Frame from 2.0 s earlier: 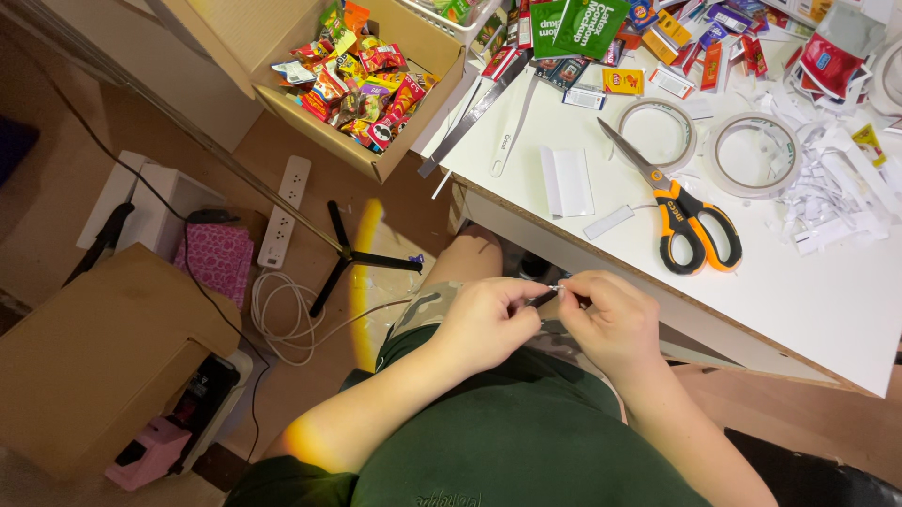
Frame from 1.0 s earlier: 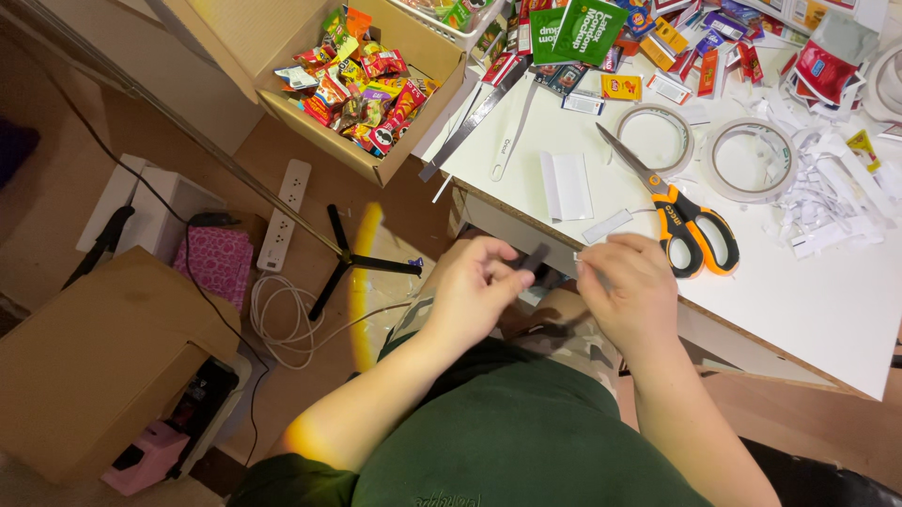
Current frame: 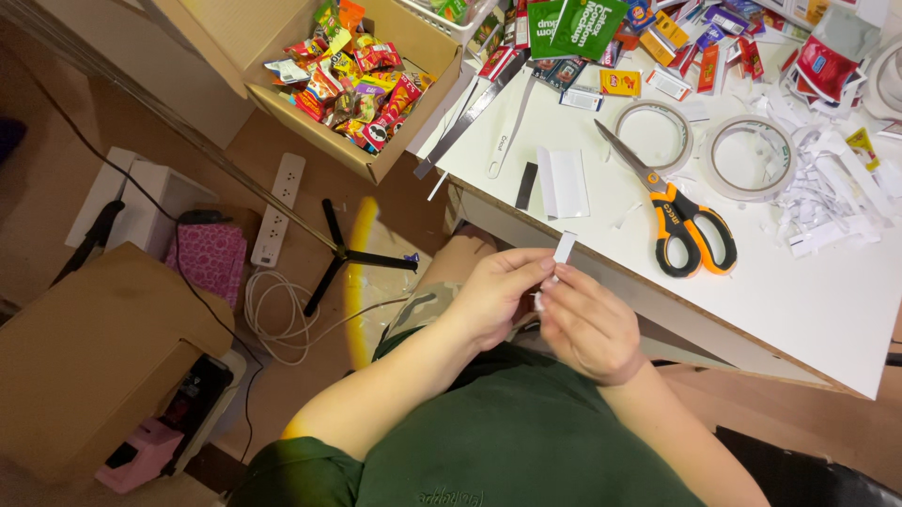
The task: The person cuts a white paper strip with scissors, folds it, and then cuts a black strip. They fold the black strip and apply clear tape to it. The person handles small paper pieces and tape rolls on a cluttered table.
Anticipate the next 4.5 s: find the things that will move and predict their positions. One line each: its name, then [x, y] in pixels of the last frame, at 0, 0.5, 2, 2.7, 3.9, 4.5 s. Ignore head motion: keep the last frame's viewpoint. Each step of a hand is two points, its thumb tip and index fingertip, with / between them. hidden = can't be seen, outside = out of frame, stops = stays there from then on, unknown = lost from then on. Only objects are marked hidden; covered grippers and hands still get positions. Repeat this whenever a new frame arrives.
black paper strip with white taped side: [561, 256] [563, 272] [553, 283] [547, 286] [541, 300] [539, 299]
left hand: [551, 258]/[559, 252] [553, 272]/[558, 266] [542, 288]/[548, 276] [538, 295]/[541, 278] [532, 302]/[542, 288] [538, 311]/[541, 288]
right hand: [538, 305]/[538, 300] [554, 287]/[561, 286] [554, 294]/[558, 297] [546, 307]/[548, 297] [541, 309]/[542, 310] [549, 300]/[544, 304]

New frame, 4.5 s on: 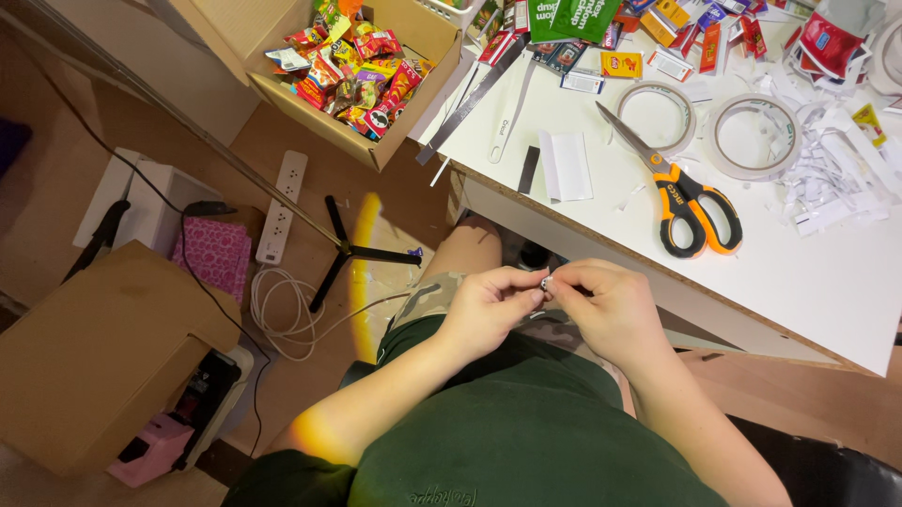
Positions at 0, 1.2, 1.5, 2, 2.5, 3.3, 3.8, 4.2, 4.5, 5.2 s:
black paper strip with white taped side: [545, 283] [545, 283] [545, 284] [544, 288] [546, 283] [546, 284] [545, 284] [542, 270] stops
small white tape scrap: hidden hidden hidden hidden hidden hidden [550, 285] [549, 272] [551, 277] [614, 254]
left hand: [544, 295]/[547, 273] [543, 290]/[550, 279] [540, 291]/[549, 280] [541, 290]/[549, 280] [539, 287]/[551, 277] [539, 285]/[549, 278] [536, 286]/[548, 276] [535, 278]/[544, 262] [545, 281]/[540, 264] [514, 273]/[514, 255]
right hand: [555, 284]/[550, 288] [553, 283]/[549, 285] [551, 284]/[548, 289] [555, 283]/[548, 287] [554, 283]/[553, 285] [552, 281]/[551, 288] [559, 281]/[552, 291] [546, 280]/[550, 271] [548, 275]/[550, 278] [612, 256]/[619, 262]

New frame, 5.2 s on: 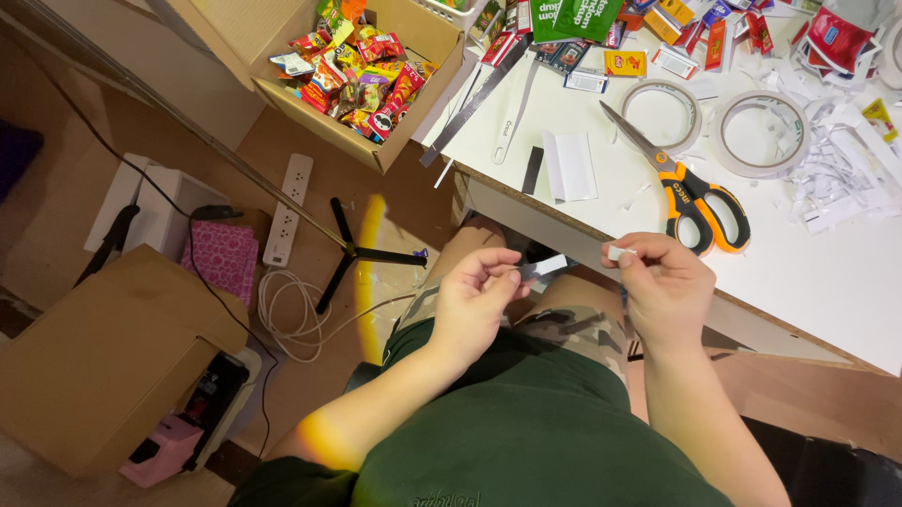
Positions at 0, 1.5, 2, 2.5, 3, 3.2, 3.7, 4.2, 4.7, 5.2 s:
black paper strip with white taped side: [540, 268] [540, 293] [538, 284] [542, 286] [546, 275] [545, 275] [550, 269] [547, 270] [554, 280] [537, 272]
small white tape scrap: [619, 253] [550, 285] [547, 276] [558, 277] [553, 274] [552, 273] [556, 272] [561, 271] [565, 270] [619, 246]
left hand: [517, 274]/[517, 256] [529, 299]/[540, 256] [524, 293]/[528, 248] [526, 292]/[529, 247] [552, 298]/[537, 243] [541, 281]/[545, 252] [538, 278]/[548, 258] [541, 281]/[551, 267] [545, 284]/[557, 268] [522, 277]/[535, 262]
right hand: [616, 255]/[624, 262] [553, 289]/[553, 291] [550, 290]/[549, 279] [559, 281]/[559, 278] [551, 274]/[551, 278] [559, 270]/[557, 274] [562, 267]/[565, 267] [553, 274]/[551, 268] [566, 272]/[570, 280] [628, 245]/[628, 253]

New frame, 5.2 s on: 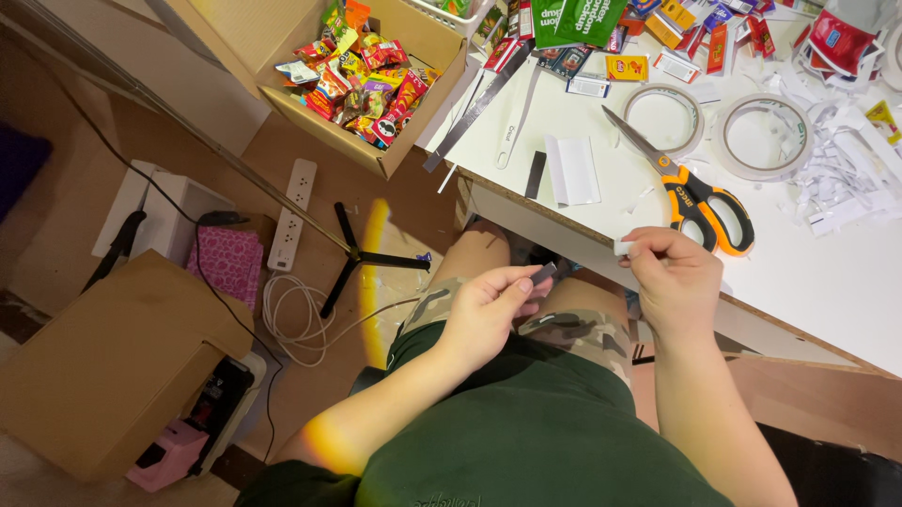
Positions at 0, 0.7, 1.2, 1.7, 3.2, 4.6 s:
black paper strip with white taped side: [541, 276] [550, 279] [536, 285] [544, 281] [557, 282] [529, 261]
small white tape scrap: [623, 249] [560, 266] [595, 263] [549, 279] [569, 276] hidden
left hand: [525, 280]/[539, 266] [538, 287]/[552, 260] [523, 283]/[542, 268] [550, 283]/[556, 276] [551, 262]/[561, 275] [516, 276]/[526, 241]
right hand: [631, 248]/[632, 256] [558, 269]/[564, 267] [603, 263]/[600, 266] [552, 281]/[552, 273] [574, 270]/[577, 268] [770, 192]/[780, 205]

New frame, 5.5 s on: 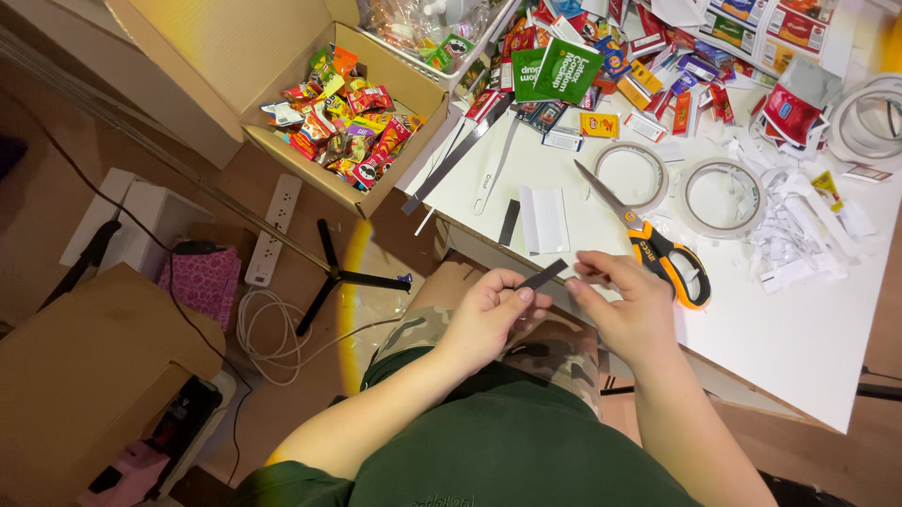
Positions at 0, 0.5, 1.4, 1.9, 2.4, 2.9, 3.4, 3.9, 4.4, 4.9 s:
black paper strip with white taped side: [543, 276] [568, 266] [574, 249] [576, 243] stops
orange and black scissors: [644, 237] [644, 237] [678, 228] [682, 242] stops
thin white tape roll: [630, 177] [630, 177] [630, 177] [628, 175] [650, 221] [647, 240] [663, 227] [631, 248] [650, 217] [628, 234]
left hand: [528, 291]/[528, 287] [558, 292]/[542, 271] [557, 287]/[562, 269] [565, 297]/[574, 263] [597, 253]/[595, 230] [594, 263]/[592, 252] [551, 275]/[548, 277] [570, 278]/[566, 255] [541, 269]/[543, 275] [550, 266]/[544, 277]
right hand: [570, 281]/[579, 260] [591, 262]/[592, 250] [671, 235]/[681, 215] [612, 215]/[612, 198] [607, 246]/[604, 243] [608, 263]/[598, 248] [601, 252]/[620, 238] [580, 289]/[595, 279] [587, 244]/[599, 239] [566, 268]/[577, 260]

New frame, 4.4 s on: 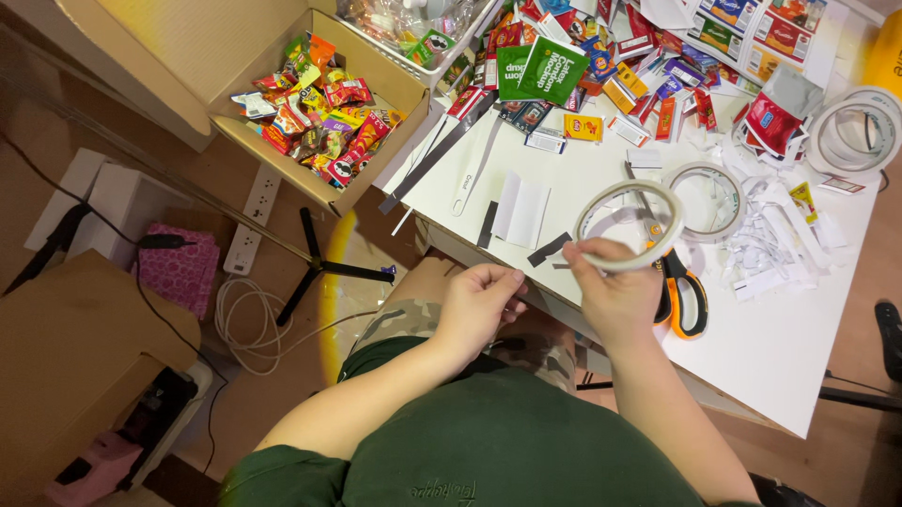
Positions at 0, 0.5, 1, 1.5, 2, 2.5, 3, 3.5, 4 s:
black paper strip with white taped side: [550, 249] [550, 249] [539, 266] [554, 267] [553, 276] [554, 259] [541, 266] [541, 274] [553, 268]
thin white tape roll: [629, 227] [606, 243] [593, 239] [630, 254] [619, 234] [629, 228] [618, 238] [615, 239] [620, 252]
left hand: [520, 273]/[522, 279] [529, 270]/[524, 280] [531, 275]/[523, 279] [532, 273]/[524, 267] [534, 263]/[553, 254] [523, 257]/[531, 247] [526, 270]/[526, 250] [533, 282]/[536, 253] [529, 280]/[531, 260]
right hand: [566, 250]/[578, 245] [545, 272]/[556, 265] [547, 274]/[557, 263] [570, 277]/[586, 261] [560, 275]/[574, 261] [564, 254]/[580, 247] [555, 266]/[577, 254] [544, 269]/[568, 259] [544, 271]/[566, 267]

